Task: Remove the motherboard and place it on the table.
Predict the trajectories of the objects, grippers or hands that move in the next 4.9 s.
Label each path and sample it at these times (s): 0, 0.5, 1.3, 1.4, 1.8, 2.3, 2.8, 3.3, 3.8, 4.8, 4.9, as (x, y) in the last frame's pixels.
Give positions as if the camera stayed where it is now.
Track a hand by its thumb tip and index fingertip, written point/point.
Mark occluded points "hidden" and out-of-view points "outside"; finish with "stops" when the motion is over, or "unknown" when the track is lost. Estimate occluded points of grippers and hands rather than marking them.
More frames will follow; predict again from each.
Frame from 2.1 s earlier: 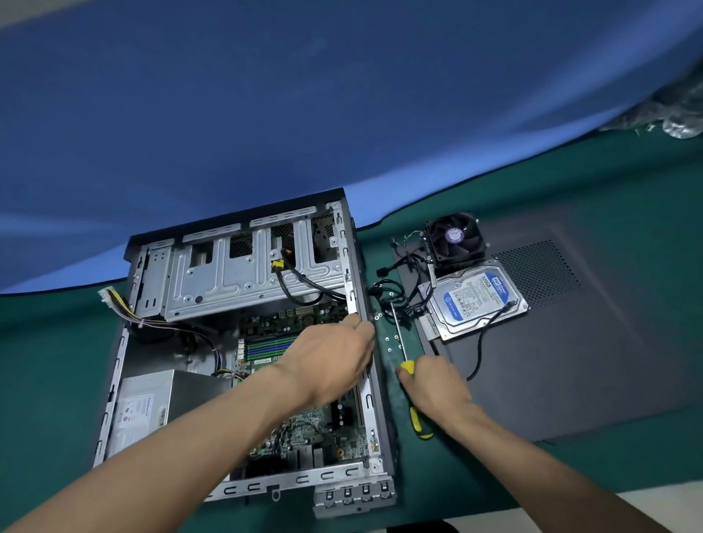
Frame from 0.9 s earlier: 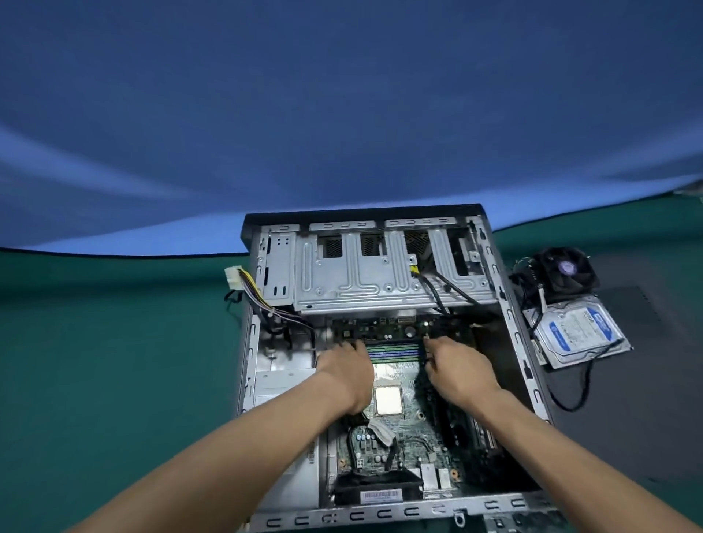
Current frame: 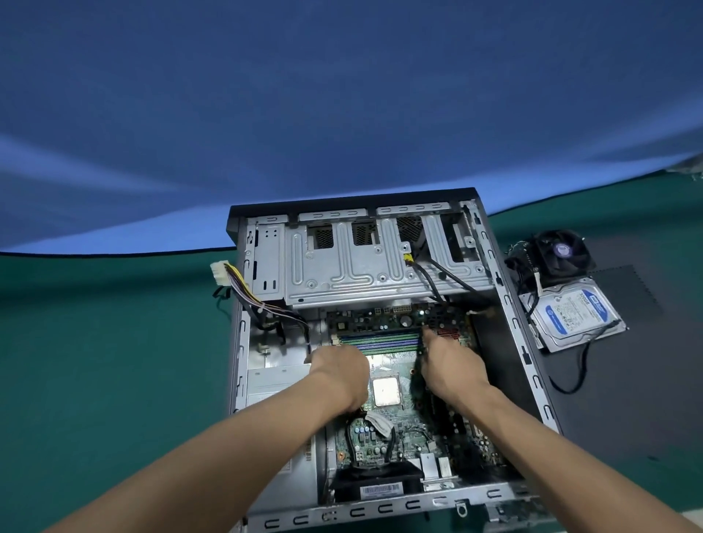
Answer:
green RAM stick: (380, 337) (387, 336) (459, 364) (493, 361) (578, 388) (537, 390) hidden hidden hidden hidden hidden
left hand: (348, 374)/(346, 355) (345, 330)/(352, 332) (469, 393)/(431, 388) (463, 380)/(446, 387) (558, 371)/(528, 382) (552, 375)/(518, 369) (446, 371)/(440, 379) (362, 375)/(350, 371) (363, 368)/(346, 334) (349, 369)/(336, 345) (348, 366)/(336, 343)
right hand: (434, 353)/(426, 327) (416, 348)/(425, 328) (452, 341)/(455, 366) (494, 336)/(497, 366) (573, 377)/(584, 394) (538, 381)/(549, 394) (498, 350)/(514, 375) (431, 365)/(444, 373) (455, 376)/(442, 374) (450, 379)/(445, 378) (451, 379)/(445, 383)

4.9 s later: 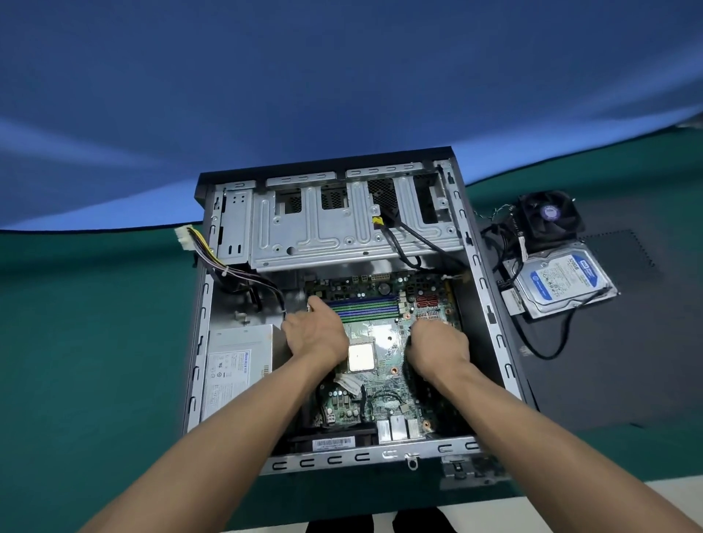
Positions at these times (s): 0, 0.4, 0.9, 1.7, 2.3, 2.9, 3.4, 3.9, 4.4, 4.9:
green motherboard: (380, 355) (378, 341) (380, 336) (380, 315) (379, 310) (376, 311) (366, 308) (357, 308) (341, 302) (348, 296)
left hand: (323, 332)/(312, 310) (330, 311)/(291, 292) (336, 327)/(309, 300) (342, 347)/(338, 342) (361, 383)/(350, 383) (337, 364)/(310, 361) (305, 344)/(285, 301) (301, 331)/(258, 323) (282, 308)/(242, 316) (249, 295)/(255, 297)
right hand: (426, 345)/(420, 349) (416, 325)/(421, 336) (428, 342)/(421, 344) (385, 348)/(382, 347) (375, 352)/(369, 338) (372, 333)/(367, 304) (363, 322)/(363, 300) (344, 337)/(363, 297) (337, 311)/(355, 283) (342, 307)/(359, 282)

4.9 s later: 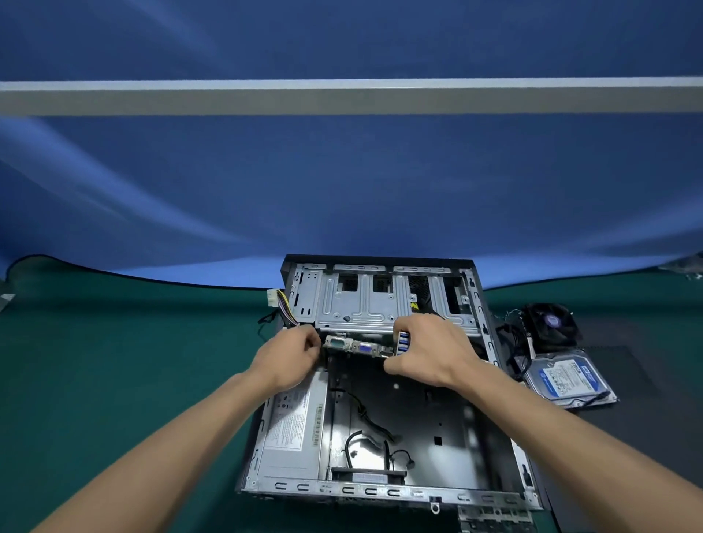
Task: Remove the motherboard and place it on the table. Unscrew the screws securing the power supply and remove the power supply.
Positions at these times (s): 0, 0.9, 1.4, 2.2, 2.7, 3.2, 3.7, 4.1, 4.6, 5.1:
green motherboard: (395, 354) (379, 360) (426, 324) (565, 345) (598, 349) (644, 387) (634, 408) (634, 419) (640, 421) (628, 414)
left hand: (315, 346)/(320, 348) (300, 343)/(325, 346) (320, 311)/(324, 347) (539, 334)/(544, 317) (641, 337)/(635, 336) (604, 370)/(619, 374) (611, 436)/(603, 433) (587, 420)/(578, 430) (532, 385)/(526, 391) (547, 392)/(539, 395)
right hand: (390, 362)/(402, 346) (369, 370)/(394, 362) (411, 295)/(420, 292) (676, 390)/(652, 372) (659, 379)/(634, 348) (700, 404)/(651, 375) (590, 369)/(612, 389) (570, 390)/(611, 405) (578, 415)/(597, 407) (539, 415)/(547, 408)

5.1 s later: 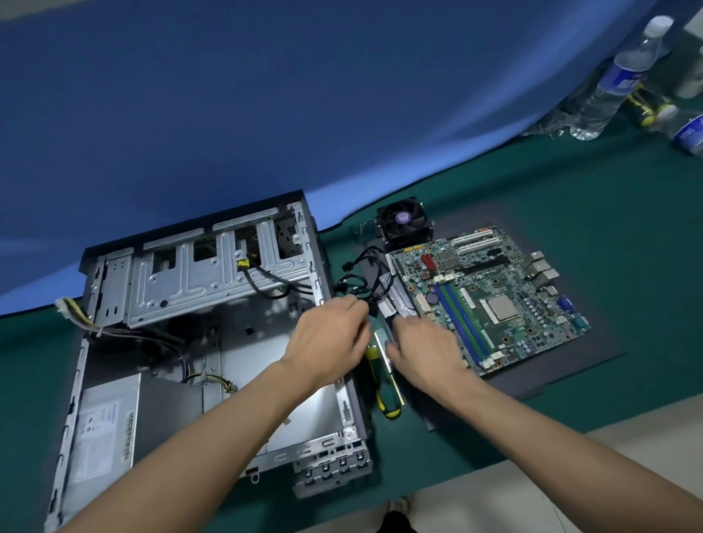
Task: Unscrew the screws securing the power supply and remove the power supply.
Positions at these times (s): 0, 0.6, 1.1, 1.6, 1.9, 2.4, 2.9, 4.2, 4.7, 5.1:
yellow and green screwdriver: (373, 355) (387, 344) (209, 426) (146, 474) (154, 463) (157, 458) (150, 422) (161, 364) (90, 320) outside
gray power supply with cables: (119, 434) (119, 434) (119, 434) (119, 434) (103, 431) (115, 424) (113, 409) (160, 400) (151, 384) (16, 366)
left hand: (369, 317)/(359, 323) (254, 374)/(258, 371) (119, 487)/(141, 427) (129, 484)/(139, 428) (132, 507)/(146, 426) (126, 470)/(136, 401) (99, 413)/(126, 401) (113, 388)/(121, 349) (37, 382)/(57, 348) (99, 335)/(99, 290)
right hand: (385, 335)/(398, 324) (378, 343)/(380, 358) (204, 433)/(218, 449) (158, 473)/(153, 497) (156, 468)/(168, 476) (160, 460)/(173, 470) (148, 423)/(157, 437) (114, 407)/(182, 332) (83, 388)/(100, 293) outside

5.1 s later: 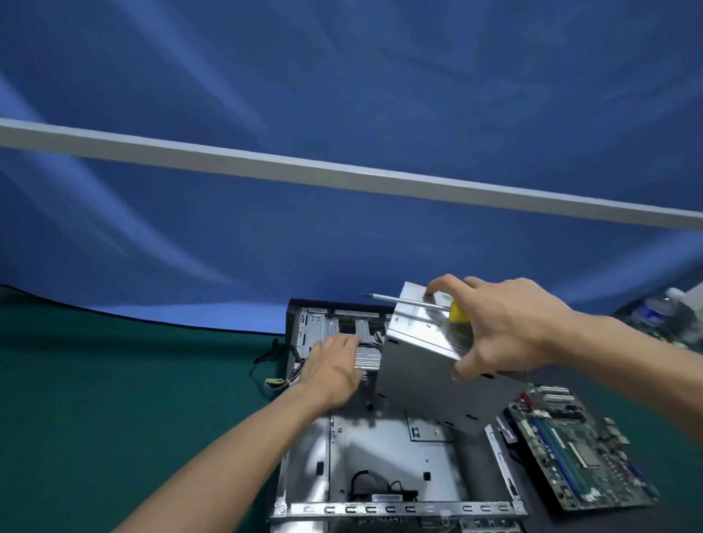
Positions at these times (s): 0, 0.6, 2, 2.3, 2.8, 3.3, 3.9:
yellow and green screwdriver: (458, 312) (514, 348) (649, 423) (643, 421) (660, 405) (619, 367) (495, 429)
gray power supply with cables: (445, 357) (472, 338) (605, 428) (596, 425) stops
left hand: (358, 361)/(358, 331) (412, 287)/(437, 344) (607, 402)/(576, 398) (585, 399)/(559, 406) (551, 393)/(557, 400) (494, 416)/(494, 425) (495, 415)/(508, 416)
right hand: (452, 371)/(428, 290) (503, 402)/(485, 300) (622, 418)/(654, 445) (618, 416)/(646, 440) (650, 399)/(655, 411) (606, 352)/(604, 355) (501, 428)/(498, 418)

